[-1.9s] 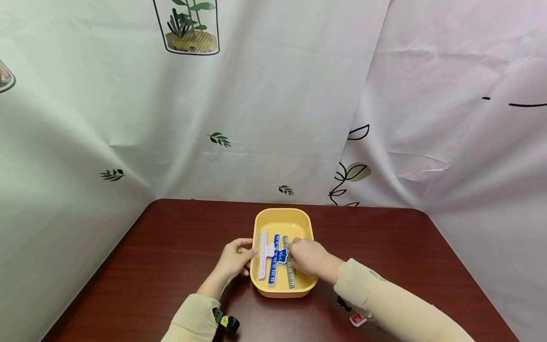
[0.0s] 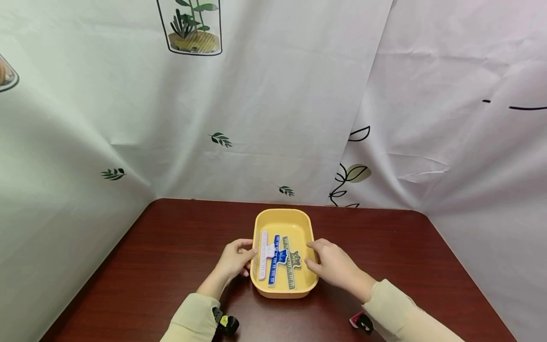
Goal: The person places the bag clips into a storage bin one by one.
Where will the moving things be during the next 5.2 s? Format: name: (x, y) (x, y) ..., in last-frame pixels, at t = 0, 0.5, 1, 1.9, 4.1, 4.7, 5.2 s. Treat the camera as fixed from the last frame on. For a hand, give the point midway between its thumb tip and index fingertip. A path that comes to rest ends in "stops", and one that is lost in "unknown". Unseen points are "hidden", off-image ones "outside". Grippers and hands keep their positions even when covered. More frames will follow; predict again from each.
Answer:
red bag clip: (359, 319) (359, 319) (359, 319) (359, 319) (377, 297) (369, 281) (358, 267)
right hand: (304, 255) (312, 258) (322, 265) (352, 292) (379, 313) (371, 290) (356, 275)

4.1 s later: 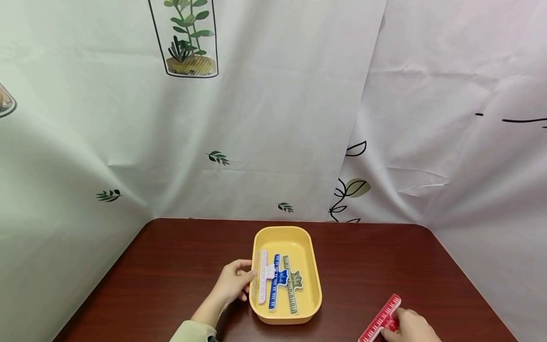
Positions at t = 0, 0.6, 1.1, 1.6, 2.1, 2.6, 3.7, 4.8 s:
red bag clip: (383, 319) (373, 301) (360, 287) (347, 279) (341, 277) (335, 272) (312, 263) (293, 256)
yellow storage bin: (285, 276) (285, 276) (285, 276) (285, 276) (286, 274) (287, 270) (289, 265) (289, 262)
left hand: (251, 271) (251, 271) (251, 270) (251, 271) (251, 268) (253, 265) (255, 259) (257, 256)
right hand: (387, 335) (377, 309) (361, 293) (348, 283) (341, 279) (335, 275) (313, 263) (293, 259)

